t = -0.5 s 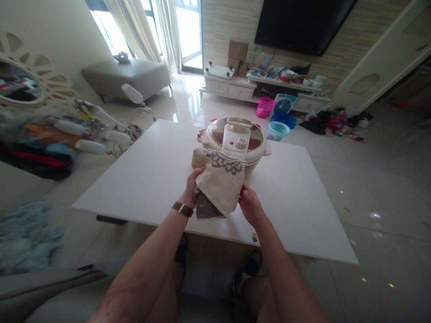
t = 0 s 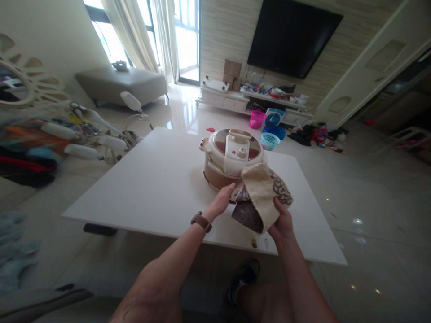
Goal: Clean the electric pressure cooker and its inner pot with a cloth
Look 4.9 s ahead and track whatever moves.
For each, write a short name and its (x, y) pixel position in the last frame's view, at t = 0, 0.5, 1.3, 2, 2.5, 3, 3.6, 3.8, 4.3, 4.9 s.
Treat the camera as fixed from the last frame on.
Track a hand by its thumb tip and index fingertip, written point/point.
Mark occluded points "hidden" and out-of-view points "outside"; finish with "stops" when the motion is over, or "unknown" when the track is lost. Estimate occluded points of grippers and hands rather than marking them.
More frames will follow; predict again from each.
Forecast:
beige and brown patterned cloth: (261, 196) (243, 143) (257, 139) (257, 142) (256, 145) (247, 184) (241, 185) (244, 186) (239, 191) (236, 192)
left hand: (236, 183)/(241, 191) (232, 195)/(236, 198) (234, 198)/(239, 200) (238, 205)/(242, 206) (236, 204)/(240, 204) (225, 197)/(225, 201) (194, 171)/(196, 171) (197, 173)/(199, 172) (209, 174)/(211, 174) (214, 177)/(216, 178)
right hand: (271, 197)/(266, 194) (240, 155)/(241, 144) (259, 152)/(256, 145) (257, 154)/(253, 142) (257, 155)/(252, 146) (237, 194)/(238, 188) (242, 184)/(244, 181) (241, 186)/(243, 184) (241, 190)/(242, 188) (238, 189)/(239, 188)

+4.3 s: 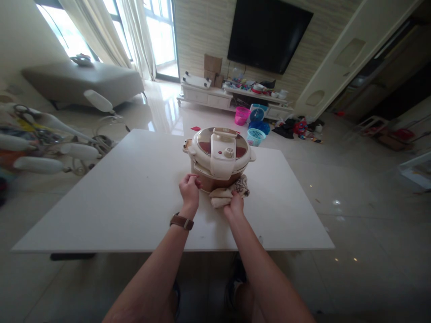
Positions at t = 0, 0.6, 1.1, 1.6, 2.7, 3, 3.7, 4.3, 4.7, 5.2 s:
beige and brown patterned cloth: (230, 191) (227, 192) (227, 192) (227, 192) (231, 190) (228, 193) (231, 185) (245, 182) (249, 184) (243, 182)
cream and brown electric pressure cooker: (220, 158) (220, 158) (220, 158) (220, 158) (220, 158) (220, 158) (220, 158) (220, 157) (219, 158) (199, 165)
left hand: (196, 177)/(198, 177) (202, 181)/(204, 181) (204, 181)/(206, 182) (206, 181)/(208, 182) (195, 181)/(197, 178) (197, 181)/(199, 179) (197, 182)/(199, 181) (226, 178)/(226, 185) (223, 173)/(223, 184) (166, 176)/(170, 182)
right hand: (232, 189)/(233, 187) (229, 190)/(230, 188) (229, 190)/(230, 188) (229, 190)/(230, 188) (231, 189)/(234, 187) (227, 192)/(230, 189) (226, 186)/(226, 184) (242, 183)/(244, 180) (248, 182)/(249, 181) (243, 182)/(244, 179)

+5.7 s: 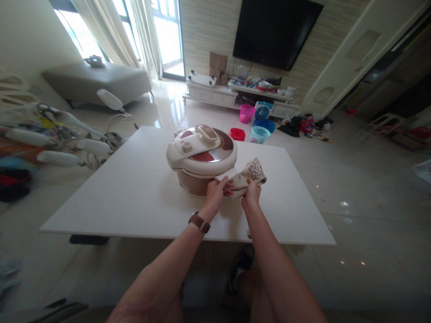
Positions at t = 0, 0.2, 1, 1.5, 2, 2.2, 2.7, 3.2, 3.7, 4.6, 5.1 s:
beige and brown patterned cloth: (246, 179) (248, 178) (242, 180) (257, 173) (251, 154) (237, 156) (230, 153) (218, 176) (216, 182) (229, 160) (199, 167)
cream and brown electric pressure cooker: (203, 160) (202, 160) (203, 169) (226, 160) (232, 160) (232, 160) (232, 160) (232, 160) (232, 160) (238, 155) (239, 158)
left hand: (230, 175)/(232, 182) (226, 178)/(229, 185) (169, 170)/(166, 165) (201, 161)/(194, 154) (209, 172)/(204, 162) (200, 175)/(195, 165) (197, 174)/(193, 170) (182, 163)/(202, 163) (205, 172)/(213, 172) (241, 176)/(245, 156) (205, 168)/(200, 163)
right hand: (247, 178)/(248, 175) (249, 178)/(250, 176) (243, 181)/(242, 180) (253, 176)/(254, 174) (247, 175)/(246, 155) (231, 176)/(224, 158) (234, 168)/(228, 153) (233, 169)/(231, 163) (226, 169)/(228, 166) (245, 177)/(243, 178) (246, 174)/(246, 181)

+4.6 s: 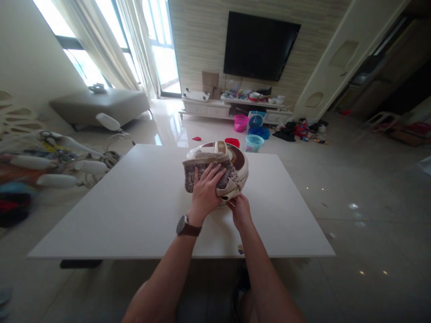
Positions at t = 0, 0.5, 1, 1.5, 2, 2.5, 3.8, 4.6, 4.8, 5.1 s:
beige and brown patterned cloth: (212, 174) (186, 183) (210, 203) (185, 182) (198, 193) (207, 175) (191, 193) stops
left hand: (224, 190)/(227, 170) (192, 182)/(188, 178) (216, 208)/(214, 205) (192, 180)/(186, 175) (205, 195)/(203, 189) (224, 189)/(222, 173) (195, 189)/(191, 187) (195, 188)/(190, 186) unknown
right hand: (229, 191)/(229, 191) (229, 187)/(232, 194) (228, 188)/(231, 193) (220, 186)/(224, 192) stops

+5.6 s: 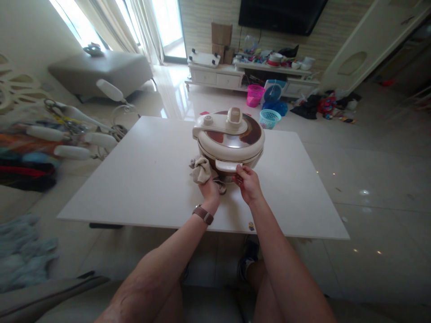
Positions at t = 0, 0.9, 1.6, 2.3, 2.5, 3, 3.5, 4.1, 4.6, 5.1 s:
beige and brown patterned cloth: (204, 172) (201, 167) (217, 149) (173, 153) (180, 158) (219, 181) (259, 177) (254, 148) (250, 144) (241, 161)
cream and brown electric pressure cooker: (230, 145) (230, 145) (233, 144) (230, 147) (229, 144) (229, 144) (229, 144) (221, 149) (222, 148) (226, 145)
left hand: (209, 169)/(204, 165) (208, 164)/(202, 159) (235, 166)/(233, 147) (162, 151)/(172, 145) (164, 154)/(175, 150) (213, 171)/(222, 170) (207, 163)/(216, 172) (221, 160)/(221, 172) stops
right hand: (235, 162)/(239, 170) (235, 164)/(238, 171) (232, 167)/(236, 169) (241, 164)/(236, 176) (238, 167)/(231, 180) (226, 187)/(224, 175) (277, 178)/(274, 174) (248, 160)/(251, 152) (242, 156)/(248, 138) (233, 179)/(235, 160)

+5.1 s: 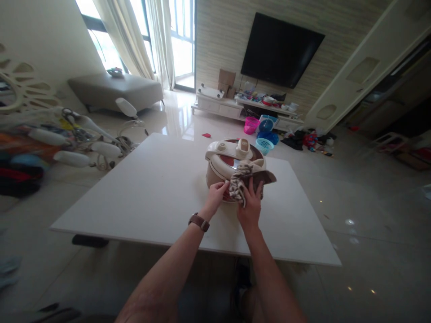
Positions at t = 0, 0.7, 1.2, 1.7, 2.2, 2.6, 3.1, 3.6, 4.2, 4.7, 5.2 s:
beige and brown patterned cloth: (248, 182) (260, 188) (247, 200) (233, 205) (250, 200) (255, 193) stops
right hand: (240, 198)/(242, 181) (255, 189)/(255, 187) (247, 197)/(247, 196) (235, 203)/(236, 201) (254, 197)/(254, 194) (253, 192)/(254, 190) stops

